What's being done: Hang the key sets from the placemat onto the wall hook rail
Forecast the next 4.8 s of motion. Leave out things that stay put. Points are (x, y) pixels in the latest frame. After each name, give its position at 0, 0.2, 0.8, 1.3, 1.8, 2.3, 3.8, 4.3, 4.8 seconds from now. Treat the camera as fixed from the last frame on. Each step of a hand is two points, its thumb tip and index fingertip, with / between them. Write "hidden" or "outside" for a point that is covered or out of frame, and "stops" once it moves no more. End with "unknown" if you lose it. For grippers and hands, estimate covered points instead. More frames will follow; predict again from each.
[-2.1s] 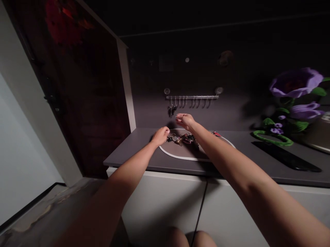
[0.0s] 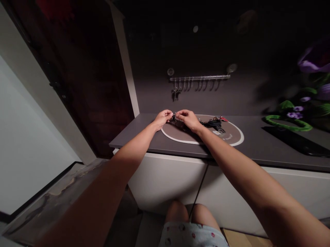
small black-headed key set: (174, 118) (174, 118) (181, 112) (189, 100) (186, 91) stops
left hand: (175, 113)/(172, 115) (175, 113)/(172, 115) (182, 109)/(179, 110) (181, 105)/(181, 106) (180, 112)/(181, 115) (180, 113)/(181, 115) (178, 117)/(178, 117) (179, 119)/(178, 121) (179, 113)/(179, 115)
right hand: (176, 115)/(176, 116) (176, 115)/(177, 116) (183, 108)/(184, 110) (190, 95)/(192, 97) (188, 86)/(189, 85) (187, 87)/(188, 87) (186, 113)/(186, 113) (184, 121)/(183, 120) (183, 121)/(184, 119)

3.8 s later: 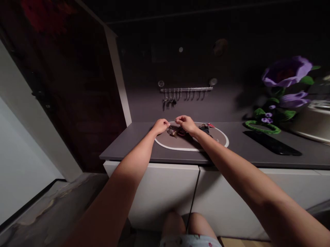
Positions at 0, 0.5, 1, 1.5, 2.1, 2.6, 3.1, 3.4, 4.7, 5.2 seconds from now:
key set with pink loop: (180, 129) (180, 129) (174, 129) (173, 123) (174, 129) (176, 129) (181, 124) (182, 117) (179, 105) (179, 107)
left hand: (169, 124)/(169, 125) (171, 127)/(170, 129) (170, 121)/(170, 123) (167, 114)/(168, 117) (173, 115)/(172, 117) (175, 116)/(174, 117) (172, 115)/(173, 116) (176, 120)/(177, 122) (174, 122)/(176, 124) (174, 122)/(176, 125)
right hand: (176, 121)/(176, 121) (175, 129)/(174, 128) (174, 128)/(175, 126) (173, 125)/(174, 123) (174, 120)/(174, 121) (175, 119)/(174, 121) (180, 114)/(181, 117) (183, 109)/(183, 111) (180, 99)/(180, 99) (180, 101)/(180, 102)

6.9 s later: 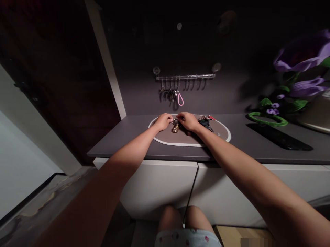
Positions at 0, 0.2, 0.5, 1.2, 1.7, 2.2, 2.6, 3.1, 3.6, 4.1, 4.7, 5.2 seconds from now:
silver key set: (175, 121) (174, 121) (174, 120) (174, 118) (174, 117) (177, 113) (180, 101) (180, 88) (179, 89) (179, 92) stops
left hand: (172, 119)/(173, 121) (172, 117)/(172, 119) (172, 115)/(172, 116) (172, 111)/(172, 112) (174, 111)/(174, 111) (175, 110)/(174, 110) (176, 113)/(177, 114) (176, 114)/(177, 116) (175, 114)/(176, 116) (175, 114)/(176, 116) (174, 114)/(176, 115) (177, 114)/(179, 114)
right hand: (179, 119)/(176, 117) (178, 119)/(175, 118) (176, 120)/(175, 119) (175, 114)/(175, 113) (176, 113)/(176, 114) (178, 108)/(180, 111) (181, 97)/(184, 100) (183, 85)/(184, 84) (181, 86)/(182, 85) (182, 90)/(183, 89) (182, 93)/(184, 90) (186, 98)/(186, 96)

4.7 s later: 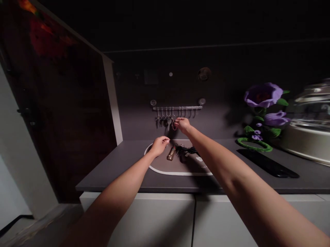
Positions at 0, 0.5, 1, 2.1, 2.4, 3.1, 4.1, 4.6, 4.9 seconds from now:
key set with long bronze fob: (171, 154) (171, 154) (171, 154) (168, 150) (168, 149) (172, 150) (178, 135) (178, 124) (177, 123)
left hand: (169, 141)/(170, 141) (171, 141)/(173, 140) (175, 143)/(175, 145) (172, 139)/(172, 140) (172, 137)/(174, 138) (177, 135)/(176, 136) (176, 134)/(175, 135) (177, 137)/(176, 138) (177, 138)/(176, 139)
right hand: (175, 121)/(176, 119) (179, 126)/(178, 124) (182, 141)/(179, 140) (179, 145)/(176, 145) (178, 143)/(177, 144) (179, 138)/(179, 138) (182, 124)/(184, 126) (182, 115)/(182, 116) (181, 114)/(182, 114)

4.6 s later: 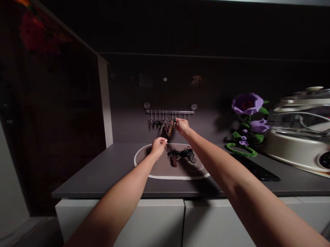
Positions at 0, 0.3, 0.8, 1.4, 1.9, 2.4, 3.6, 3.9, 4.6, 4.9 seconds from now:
right hand: (174, 119)/(175, 119) (174, 118)/(174, 118) (174, 119)/(174, 120) (172, 121)/(172, 121) (174, 123)/(174, 122) (175, 131)/(175, 129) (176, 148)/(174, 148) (175, 148)/(173, 147) (173, 142)/(172, 142) (173, 142)/(172, 142)

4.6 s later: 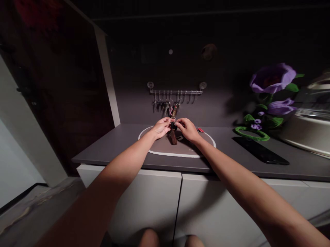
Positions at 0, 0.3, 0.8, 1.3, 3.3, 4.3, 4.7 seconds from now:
key set with brown leather fob: (173, 134) (173, 135) (174, 134) (182, 120) (182, 110) stops
left hand: (172, 119)/(172, 120) (173, 120)/(172, 120) (175, 120)/(173, 120) (176, 122)/(175, 122) (179, 130)/(179, 129) (183, 141)/(180, 140) (180, 137)/(180, 139)
right hand: (176, 123)/(175, 123) (176, 123)/(175, 123) (179, 120)/(179, 121) (184, 108)/(185, 110) (183, 105)/(183, 105) (196, 138)/(196, 137) (196, 138)/(195, 137)

